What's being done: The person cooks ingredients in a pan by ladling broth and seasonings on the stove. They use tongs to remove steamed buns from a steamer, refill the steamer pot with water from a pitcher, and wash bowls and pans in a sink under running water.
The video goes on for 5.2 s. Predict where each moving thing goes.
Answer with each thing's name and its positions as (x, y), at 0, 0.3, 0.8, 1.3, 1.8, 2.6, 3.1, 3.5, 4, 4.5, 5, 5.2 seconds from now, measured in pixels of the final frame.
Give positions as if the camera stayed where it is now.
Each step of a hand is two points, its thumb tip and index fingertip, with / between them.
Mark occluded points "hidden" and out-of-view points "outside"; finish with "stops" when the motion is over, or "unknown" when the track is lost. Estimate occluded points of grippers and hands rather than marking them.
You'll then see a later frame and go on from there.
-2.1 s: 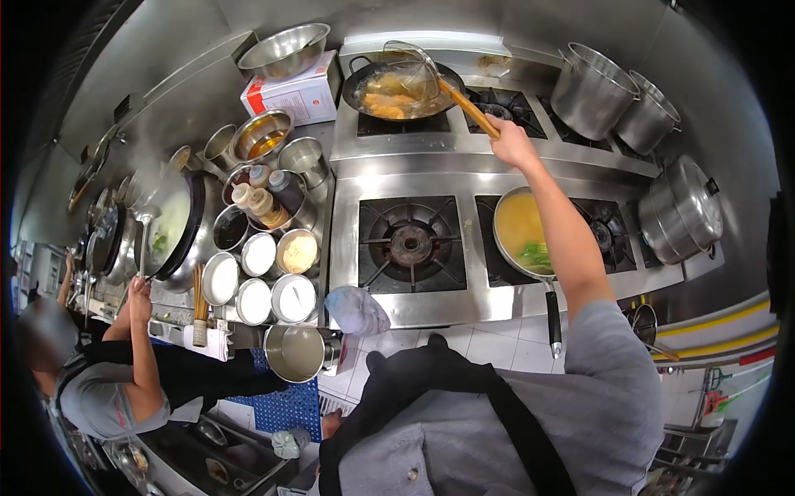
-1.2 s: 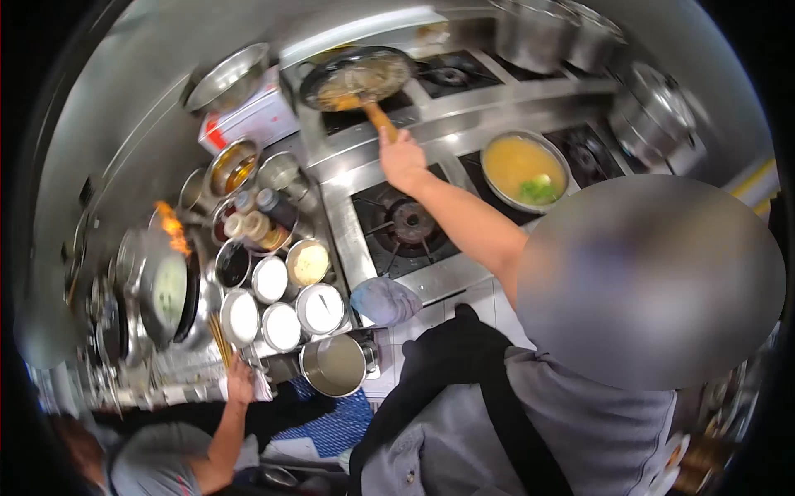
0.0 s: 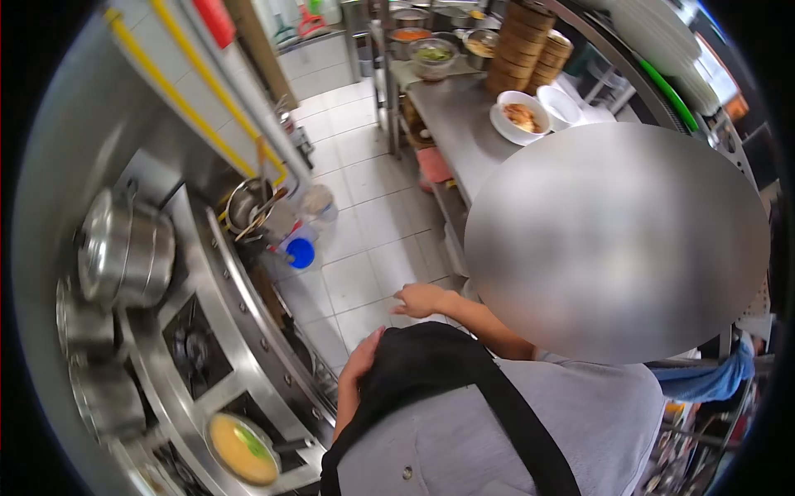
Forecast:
metal tongs: hidden hidden (250, 170) (236, 177) (227, 228) (143, 301) (53, 288) (59, 235) (50, 262) (49, 286) (77, 262) (78, 256)
domed steel steamer lid: (109, 248) (109, 248) (109, 248) (109, 248) (109, 248) (102, 251) (67, 195) (71, 159) (79, 152) (71, 174) (76, 179) (80, 173)
bamboo basket of white buns: hidden hidden hidden hidden hidden hidden (68, 215) (81, 211) (70, 228) (69, 247) (111, 251) (112, 250)
left hand: (376, 333)/(381, 326) (364, 260)/(367, 258) (316, 168)/(319, 173) (292, 241)/(300, 251) (259, 278)/(260, 289) (155, 294)/(163, 296) (52, 311)/(54, 303) (57, 226)/(63, 227) (37, 257)/(48, 259) (38, 288)/(53, 290) (74, 257)/(88, 262) (77, 252)/(88, 255)
right hand: (392, 311)/(399, 299) (397, 258)/(408, 252) (349, 163)/(355, 161) (260, 198)/(262, 198) (246, 232)/(251, 230) (74, 245)/(72, 242) (38, 172)/(43, 171) unknown

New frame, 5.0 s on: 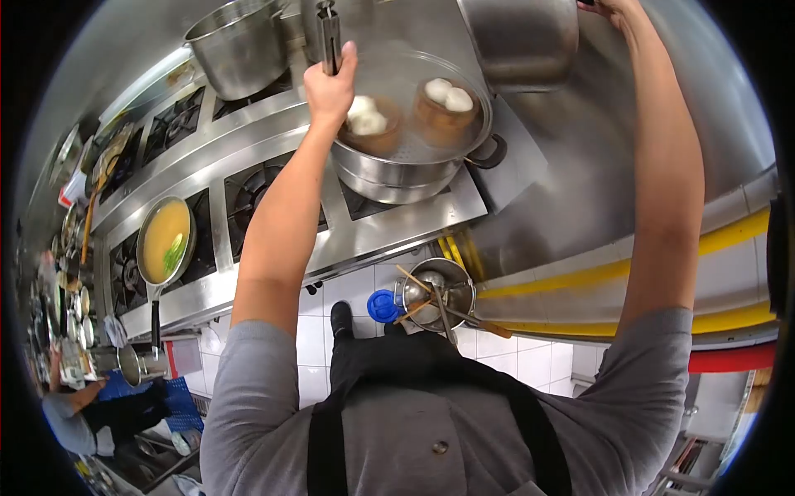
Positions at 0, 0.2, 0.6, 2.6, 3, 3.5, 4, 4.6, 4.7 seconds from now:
metal tongs: (330, 62) (338, 66) (407, 31) (375, 32) outside (172, 451) outside (142, 392) (132, 307)
domed steel steamer lid: (522, 40) (532, 48) (557, 46) (541, 45) (531, 21) (422, 24) (373, 43) (473, 23) (487, 29)
bamboo basket of white buns: (369, 126) (371, 127) (381, 125) (381, 125) (341, 58) (265, 489) outside hidden hidden
bamboo basket of white buns: (447, 105) (447, 105) (447, 102) (399, 89) (383, 20) (246, 405) outside hidden hidden
left hand: (350, 45)/(346, 77) (361, 53)/(355, 80) (427, 15)/(426, 37) (388, 10)/(386, 32) outside (161, 443)/(190, 437) outside (115, 410)/(119, 380) (116, 275)/(137, 237)

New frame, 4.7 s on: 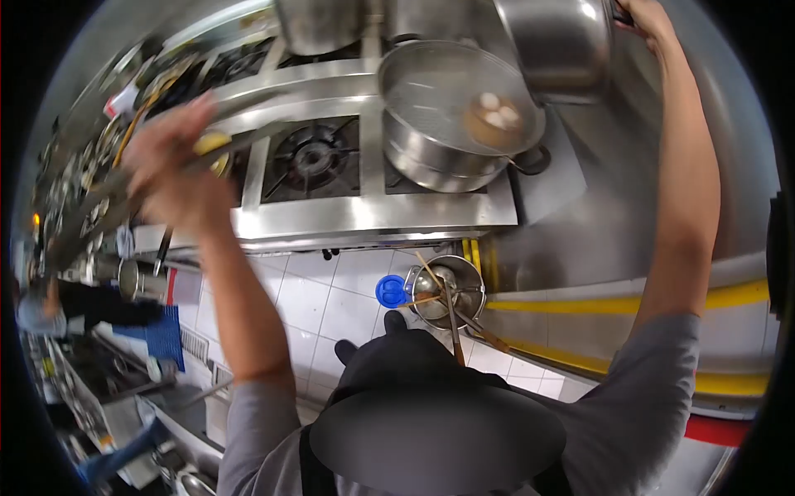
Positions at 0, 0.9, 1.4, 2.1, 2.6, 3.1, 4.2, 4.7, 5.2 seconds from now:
metal tongs: (155, 180) (374, 9) (179, 467) outside outside (247, 347) hidden (418, 325) (418, 325)
domed steel steamer lid: (556, 45) (556, 33) (466, 76) (448, 73) (460, 79) (479, 95) stops
bamboo basket of three dumplings: (494, 120) (445, 71) (207, 381) outside outside hidden hidden hidden hidden
left hand: (152, 145)/(185, 120) outside (155, 459)/(166, 452) outside outside (248, 361)/(247, 352) (393, 340)/(369, 331) (221, 271)/(223, 272) (222, 245)/(222, 242)
right hand: (604, 12)/(617, 2) outside/(638, 5) (482, 17)/(489, 13) (467, 31)/(470, 23) (476, 14)/(485, 7) (459, 274)/(466, 268) (487, 447)/(485, 449) (441, 446)/(438, 448) (392, 452)/(388, 453)

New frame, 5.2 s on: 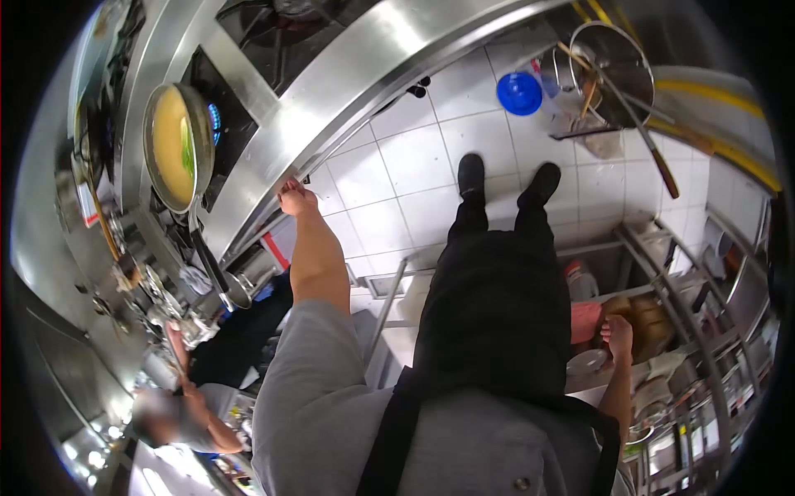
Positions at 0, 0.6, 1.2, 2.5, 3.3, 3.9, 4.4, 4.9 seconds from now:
left hand: (283, 183)/(281, 179) (236, 262)/(249, 243) (192, 254)/(214, 247) (765, 294)/(761, 282) unknown
right hand: (611, 318)/(606, 319) (590, 306)/(583, 308) (608, 260)/(602, 259) (749, 259)/(743, 257) (730, 310)/(727, 309) (746, 288)/(746, 282) (748, 245)/(749, 235) (762, 256)/(758, 246)

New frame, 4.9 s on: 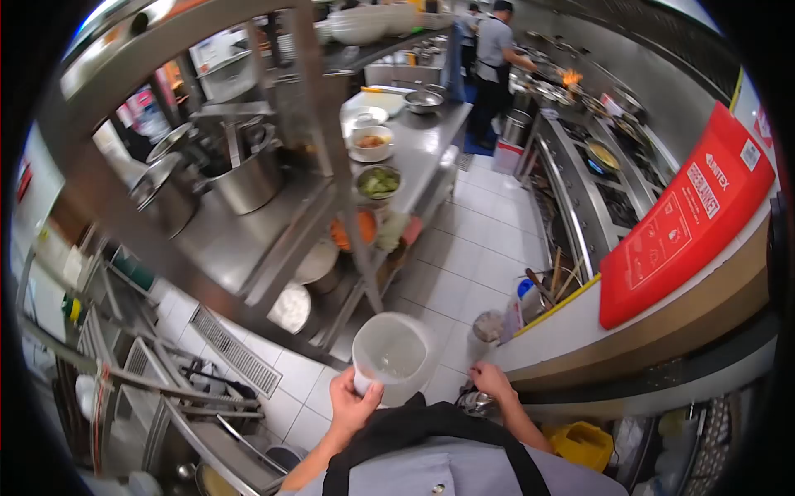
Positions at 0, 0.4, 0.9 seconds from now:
translucent white plastic pitcher: (394, 357) (503, 229) (557, 150)
left hand: (379, 383)/(378, 373) (498, 221)/(498, 218) (554, 134)/(555, 136)
right hand: (469, 372)/(472, 370) (528, 281)/(529, 278) (540, 262)/(544, 267)

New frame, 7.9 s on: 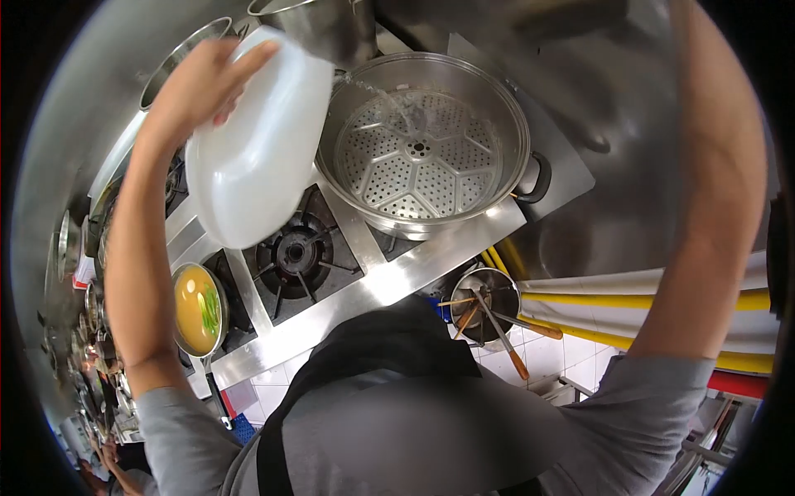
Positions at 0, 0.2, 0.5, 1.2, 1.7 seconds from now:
domed steel steamer lid: hidden (426, 50) (412, 107) (419, 107) (419, 107)
translucent white plastic pitcher: hidden (219, 172) (129, 170) (105, 119) (103, 97)

